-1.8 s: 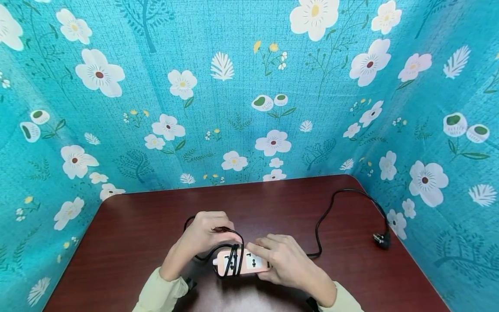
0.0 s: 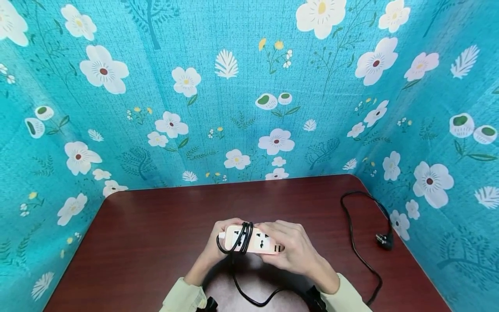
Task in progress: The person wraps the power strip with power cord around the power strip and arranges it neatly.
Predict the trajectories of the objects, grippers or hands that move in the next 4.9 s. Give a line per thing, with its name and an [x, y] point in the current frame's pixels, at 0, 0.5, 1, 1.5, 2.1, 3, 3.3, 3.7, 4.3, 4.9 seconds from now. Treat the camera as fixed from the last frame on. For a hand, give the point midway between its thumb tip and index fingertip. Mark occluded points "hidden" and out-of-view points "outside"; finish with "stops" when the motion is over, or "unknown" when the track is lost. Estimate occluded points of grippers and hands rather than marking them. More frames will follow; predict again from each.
pink and white power strip with black cord: [253, 240] [258, 227] [265, 218] [274, 207] [283, 202] [274, 217] [272, 225] [265, 241] [254, 256] [248, 269]
left hand: [252, 232] [249, 237] [257, 240] [255, 240] [253, 243] [245, 236] [242, 231] [244, 233] [249, 240] [252, 253]
right hand: [262, 240] [266, 228] [275, 220] [284, 210] [293, 203] [287, 220] [285, 229] [276, 244] [265, 256] [260, 268]

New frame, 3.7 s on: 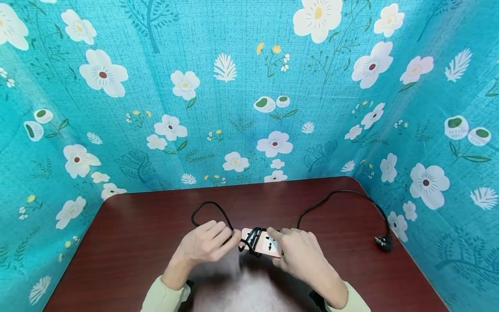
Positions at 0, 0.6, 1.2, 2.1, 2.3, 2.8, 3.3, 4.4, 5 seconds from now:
pink and white power strip with black cord: [264, 243] [252, 257] [247, 271] [245, 261] [245, 263] [243, 259] [244, 254] [251, 234] [253, 227]
left hand: [243, 235] [247, 241] [251, 255] [244, 246] [245, 246] [245, 239] [250, 238] [248, 240] [253, 239]
right hand: [275, 246] [264, 258] [259, 269] [259, 265] [262, 270] [257, 265] [255, 259] [261, 242] [263, 235]

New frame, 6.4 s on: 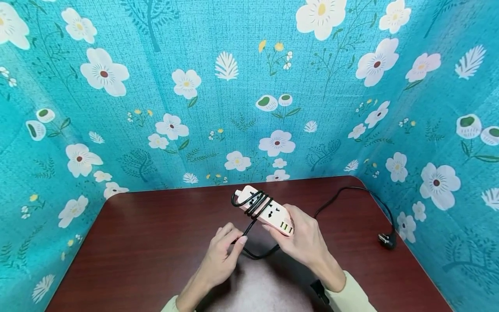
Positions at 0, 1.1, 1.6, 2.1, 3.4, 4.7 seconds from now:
pink and white power strip with black cord: [266, 209] [265, 216] [268, 218] [274, 216] [263, 244] [248, 270]
left hand: [249, 242] [245, 240] [239, 240] [238, 236] [246, 246] [247, 257]
right hand: [278, 220] [278, 225] [282, 228] [287, 228] [278, 255] [266, 278]

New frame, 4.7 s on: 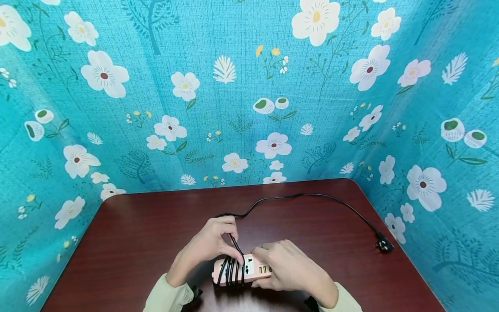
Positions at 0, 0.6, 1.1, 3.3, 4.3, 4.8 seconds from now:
pink and white power strip with black cord: [244, 269] [240, 273] [236, 267] [244, 232] [263, 208] [264, 204]
left hand: [243, 256] [242, 257] [239, 248] [246, 243] [236, 239] [242, 249]
right hand: [262, 277] [257, 281] [252, 275] [253, 239] [274, 217] [275, 213]

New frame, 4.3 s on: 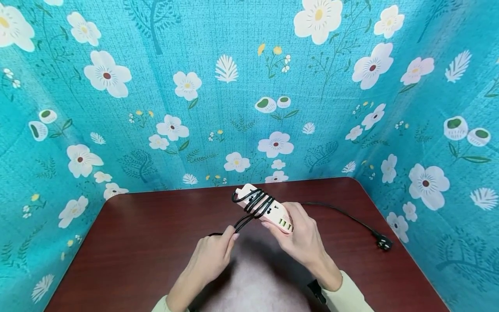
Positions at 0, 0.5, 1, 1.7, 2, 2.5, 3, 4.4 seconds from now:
pink and white power strip with black cord: [265, 207] [266, 203] [265, 207] [264, 218] [263, 225] [258, 238] [251, 258] [237, 268]
left hand: [238, 238] [244, 248] [243, 244] [241, 240] [241, 241] [243, 243] [244, 252] [246, 251]
right hand: [276, 216] [277, 213] [276, 215] [279, 227] [279, 235] [272, 248] [264, 262] [249, 273]

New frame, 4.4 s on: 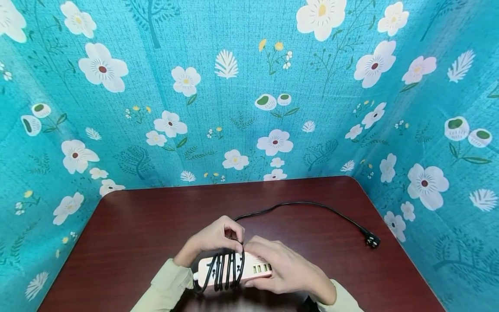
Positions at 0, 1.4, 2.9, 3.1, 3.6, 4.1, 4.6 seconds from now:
pink and white power strip with black cord: [235, 268] [251, 229] [259, 211] [264, 211] [268, 213] [267, 220] [262, 237]
left hand: [244, 250] [256, 243] [253, 238] [252, 238] [251, 235] [250, 234] [247, 241]
right hand: [247, 272] [263, 234] [274, 217] [278, 216] [281, 219] [280, 228] [273, 244]

